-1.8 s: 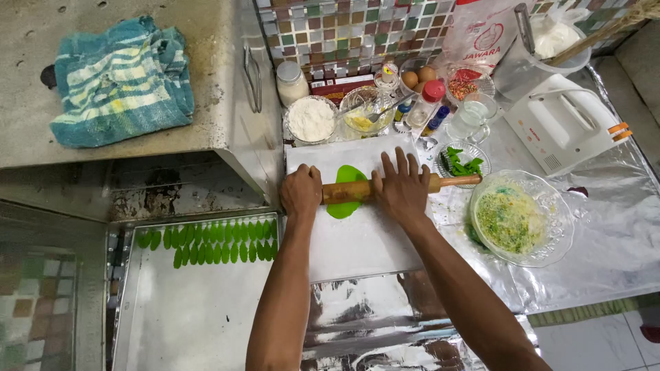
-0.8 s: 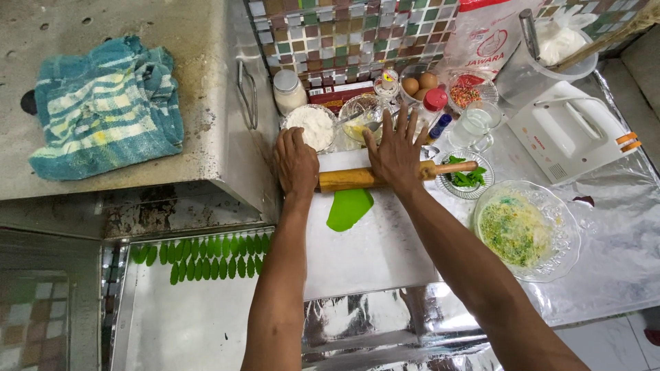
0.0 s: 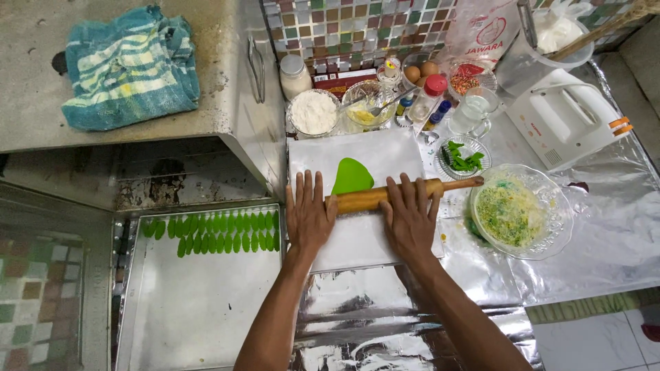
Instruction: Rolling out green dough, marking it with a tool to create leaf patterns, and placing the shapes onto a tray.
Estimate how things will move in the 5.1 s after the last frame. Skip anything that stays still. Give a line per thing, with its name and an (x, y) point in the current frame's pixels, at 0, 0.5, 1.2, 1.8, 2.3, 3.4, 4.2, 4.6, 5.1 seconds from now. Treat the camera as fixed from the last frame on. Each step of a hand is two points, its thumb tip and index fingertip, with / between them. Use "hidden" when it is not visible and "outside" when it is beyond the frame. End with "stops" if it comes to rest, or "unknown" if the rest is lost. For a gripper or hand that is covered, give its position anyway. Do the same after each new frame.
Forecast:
wooden rolling pin: (384, 197) (381, 188) (376, 163) (376, 165) (382, 193) (374, 168) (374, 146) (373, 152) (379, 178)
left hand: (335, 197)/(319, 173) (332, 178)/(315, 159) (322, 131)/(303, 111) (325, 136)/(302, 113) (336, 190)/(312, 166) (325, 142)/(306, 124) (319, 112)/(301, 95) (313, 125)/(302, 102) (333, 176)/(319, 152)
right hand: (383, 202)/(389, 179) (378, 185)/(386, 168) (366, 134)/(384, 115) (363, 137)/(389, 115) (374, 203)/(393, 176) (366, 143)/(383, 122) (363, 103)/(381, 80) (362, 115)/(385, 93) (372, 176)/(384, 153)

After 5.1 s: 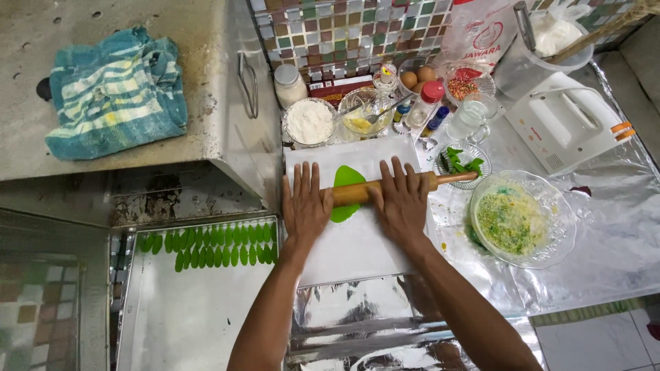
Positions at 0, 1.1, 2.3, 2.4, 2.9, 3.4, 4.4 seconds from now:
wooden rolling pin: (378, 190) (389, 223) (390, 222) (390, 221) (389, 221) (388, 218) (387, 182)
left hand: (331, 189)/(316, 164) (361, 204)/(350, 188) (353, 174)/(349, 164) (354, 173)/(351, 163) (343, 182)/(345, 176) (343, 187)/(341, 182) (320, 155)/(319, 161)
right hand: (371, 188)/(383, 164) (382, 199)/(389, 194) (382, 198)/(387, 195) (383, 199)/(387, 196) (382, 198)/(386, 196) (378, 198)/(381, 198) (368, 150)/(380, 159)

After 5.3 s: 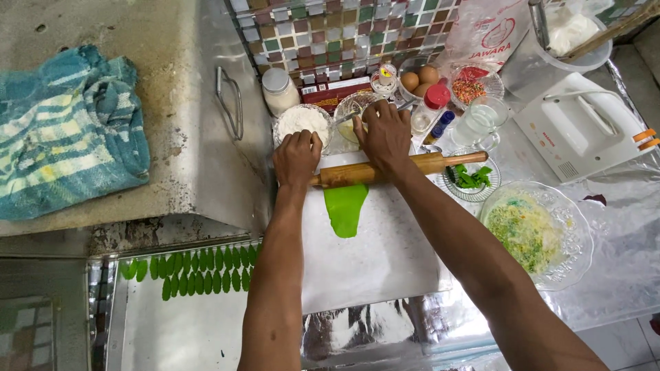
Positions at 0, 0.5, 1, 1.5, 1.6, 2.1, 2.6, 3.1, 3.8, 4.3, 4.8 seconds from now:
wooden rolling pin: (383, 170) (382, 179) (387, 218) (387, 210) (385, 203) (380, 179) (378, 171) (385, 201) (391, 216) (391, 214) (390, 220)
flat piece of green dough: (345, 207) (345, 207) (345, 207) (345, 207) (342, 201) (339, 184) (340, 176) (341, 209) (349, 226) (352, 226) (343, 206)
left hand: (313, 134)/(309, 146) (311, 148)/(308, 159) (310, 203)/(303, 182) (314, 194)/(302, 168) (314, 185)/(299, 157) (305, 149)/(292, 121) (303, 142)/(292, 114) (308, 186)/(295, 160) (348, 239)/(337, 213) (344, 225)/(341, 222) (325, 180)/(328, 181)
right hand: (356, 116)/(367, 122) (358, 138)/(376, 130) (361, 214)/(374, 189) (361, 201)/(370, 179) (360, 186)/(369, 165) (352, 139)/(370, 119) (351, 130)/(368, 105) (359, 181)/(378, 155) (373, 213)/(378, 188) (374, 208)/(378, 188) (378, 216)/(380, 206)

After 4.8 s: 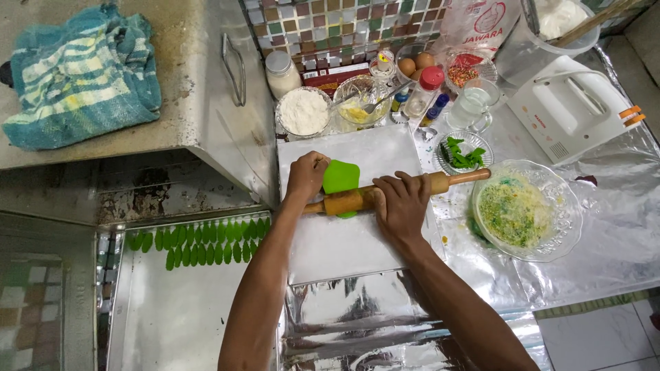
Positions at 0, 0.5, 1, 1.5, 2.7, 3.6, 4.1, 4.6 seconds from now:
wooden rolling pin: (386, 194) (389, 208) (391, 220) (393, 227) (393, 221) (389, 165) (386, 155) (384, 179)
flat piece of green dough: (341, 183) (344, 181) (340, 179) (340, 143) (347, 184) stops
left hand: (324, 160)/(328, 161) (342, 166)/(341, 161) (338, 161)/(339, 156) (335, 134)/(339, 125) (332, 187)/(327, 169) (312, 141)/(310, 136) (304, 114)/(303, 101) (305, 146)/(307, 142)
right hand: (375, 190)/(376, 182) (372, 204)/(375, 197) (359, 208)/(364, 202) (359, 207)/(362, 206) (347, 243)/(354, 217) (352, 133)/(363, 131) (346, 100)/(360, 108) (347, 147)/(364, 137)

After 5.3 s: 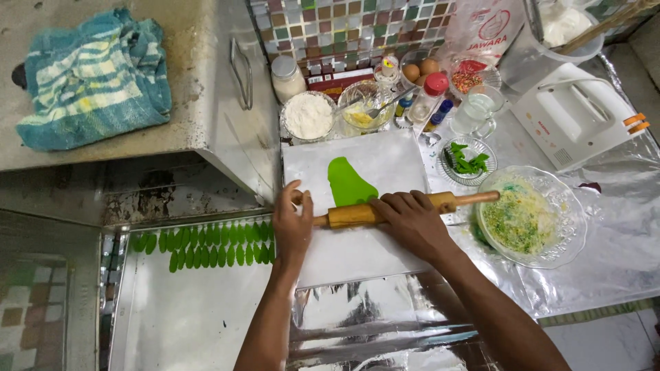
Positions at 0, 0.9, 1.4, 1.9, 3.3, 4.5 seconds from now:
wooden rolling pin: (392, 209) (444, 194) (445, 194) stops
left hand: (305, 194)/(299, 183) (362, 188)/(343, 159) (368, 212)/(359, 185) (368, 204)/(363, 204) (338, 186)/(336, 176) (323, 184)/(323, 175)
right hand: (381, 223)/(373, 200) (434, 192)/(452, 180) (437, 190)/(453, 180) (435, 193)/(450, 179) (390, 191)/(386, 180) (422, 154)/(419, 153)

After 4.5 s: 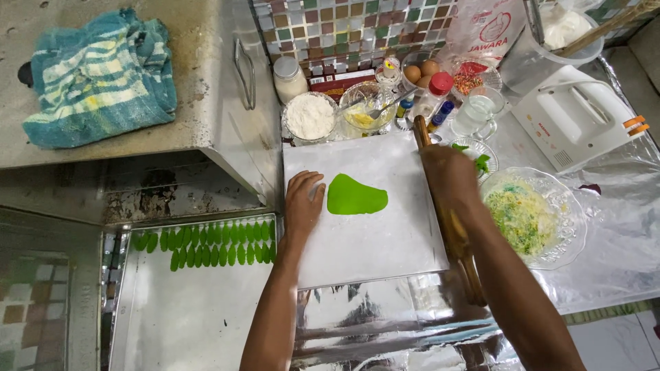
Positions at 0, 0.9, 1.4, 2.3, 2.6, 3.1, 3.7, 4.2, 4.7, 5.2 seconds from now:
small metal leaf cutter: hidden (335, 206) (334, 208) (334, 209) (333, 209) (334, 209) (335, 209) (354, 195) stops
left hand: (323, 184)/(323, 176) (331, 208)/(330, 202) (331, 206)/(319, 181) (335, 205)/(310, 166) (332, 204)/(310, 164) (327, 187)/(305, 165) (318, 188)/(315, 175) (322, 193)/(324, 185) (342, 214)/(344, 207) (330, 198)/(328, 191)
right hand: (422, 155)/(418, 154) (339, 206)/(340, 202) (340, 214)/(341, 207) (341, 214)/(343, 211) (345, 216)/(344, 218) (344, 212)/(343, 218) (345, 212)/(342, 211) (360, 203)/(359, 183) (361, 204)/(356, 194) (351, 212)/(347, 210)

